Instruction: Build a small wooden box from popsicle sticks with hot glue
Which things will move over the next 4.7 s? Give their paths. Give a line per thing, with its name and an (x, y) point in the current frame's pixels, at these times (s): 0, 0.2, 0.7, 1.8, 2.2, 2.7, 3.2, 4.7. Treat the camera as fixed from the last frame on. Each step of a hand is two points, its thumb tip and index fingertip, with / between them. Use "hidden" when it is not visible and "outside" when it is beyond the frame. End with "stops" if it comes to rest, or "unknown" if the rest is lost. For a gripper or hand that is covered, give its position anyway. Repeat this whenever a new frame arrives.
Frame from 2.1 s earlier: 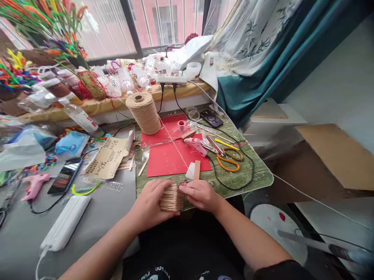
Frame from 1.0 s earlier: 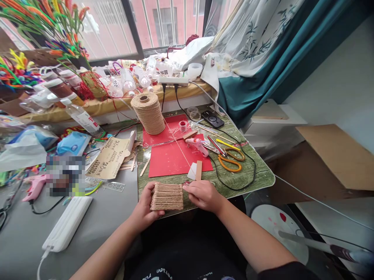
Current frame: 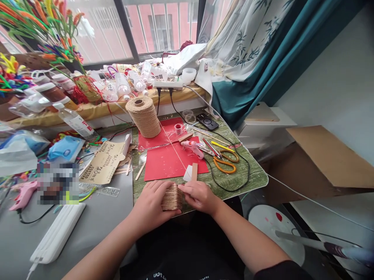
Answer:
left hand: (179, 212)/(175, 186) (174, 209)/(168, 184) (162, 212)/(158, 186) (180, 216)/(180, 185) (181, 216)/(179, 187) (166, 213)/(162, 183) (162, 215)/(160, 186) (174, 211)/(168, 185)

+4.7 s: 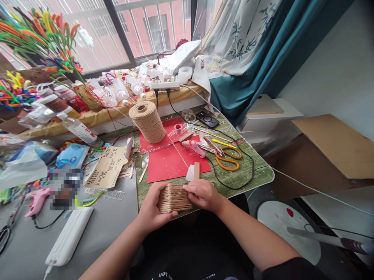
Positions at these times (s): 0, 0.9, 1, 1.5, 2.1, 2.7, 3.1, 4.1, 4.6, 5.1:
left hand: (177, 212)/(170, 186) (163, 207)/(163, 186) (162, 207)/(163, 186) (185, 213)/(180, 181) (186, 212)/(180, 184) (187, 210)/(180, 184) (187, 210)/(180, 184) (161, 210)/(159, 183) (160, 214)/(161, 186) (166, 211)/(163, 182)

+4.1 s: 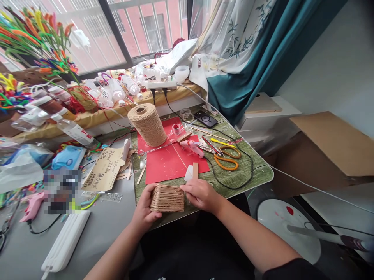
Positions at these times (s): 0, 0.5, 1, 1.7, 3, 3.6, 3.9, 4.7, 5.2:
large spool of jute twine: (148, 125) (148, 125) (148, 125) (148, 125) (148, 125) (148, 125) (148, 125) (145, 129) (146, 133)
left hand: (158, 213)/(157, 185) (158, 217)/(159, 187) (164, 213)/(160, 183) (180, 212)/(176, 187) (167, 217)/(159, 187) (165, 216)/(158, 187) (163, 213)/(158, 188) (182, 215)/(177, 187) (164, 213)/(158, 184)

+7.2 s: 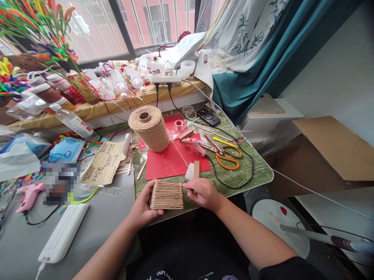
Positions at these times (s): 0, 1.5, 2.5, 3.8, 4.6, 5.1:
twine-wrapped popsicle stick box: (167, 195) (171, 200) (169, 198) (180, 197) (171, 200) (172, 201)
left hand: (162, 212)/(158, 182) (174, 213)/(175, 186) (165, 215)/(161, 185) (187, 211)/(184, 182) (167, 216)/(162, 186) (170, 219)/(164, 187)

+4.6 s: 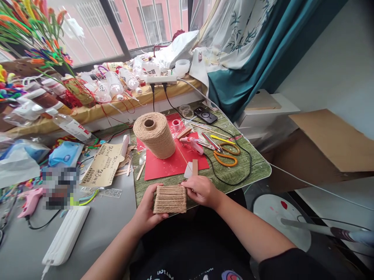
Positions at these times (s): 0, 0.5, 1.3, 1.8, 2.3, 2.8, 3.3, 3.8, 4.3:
left hand: (167, 215)/(161, 185) (170, 217)/(163, 186) (165, 212)/(158, 187) (176, 210)/(177, 181) (180, 211)/(177, 186) (176, 208)/(173, 186) (175, 208)/(169, 185) (162, 211)/(159, 184) (166, 205)/(161, 178)

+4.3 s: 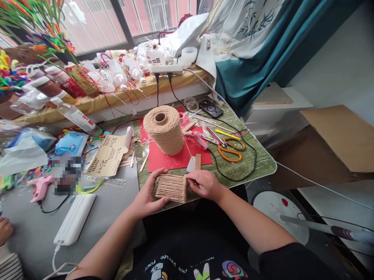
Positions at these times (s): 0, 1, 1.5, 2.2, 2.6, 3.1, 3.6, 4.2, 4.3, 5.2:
twine-wrapped popsicle stick box: (171, 187) (179, 190) (179, 190) (170, 188) (171, 189) (171, 188) (168, 187) (180, 187) (180, 186) (172, 187)
left hand: (169, 196)/(164, 170) (187, 211)/(182, 180) (187, 209)/(184, 178) (164, 206)/(162, 174) (161, 206)/(162, 175) (162, 205)/(162, 175) (165, 200)/(163, 175) (187, 208)/(188, 174) (189, 205)/(187, 177) (167, 201)/(163, 174)
right hand: (189, 181)/(184, 178) (192, 183)/(188, 181) (191, 181)/(190, 182) (190, 180)/(186, 180) (191, 181)/(186, 181) (190, 181)/(188, 183) (184, 193)/(183, 178) (182, 202)/(184, 180) (183, 200)/(184, 180) (190, 180)/(184, 176)

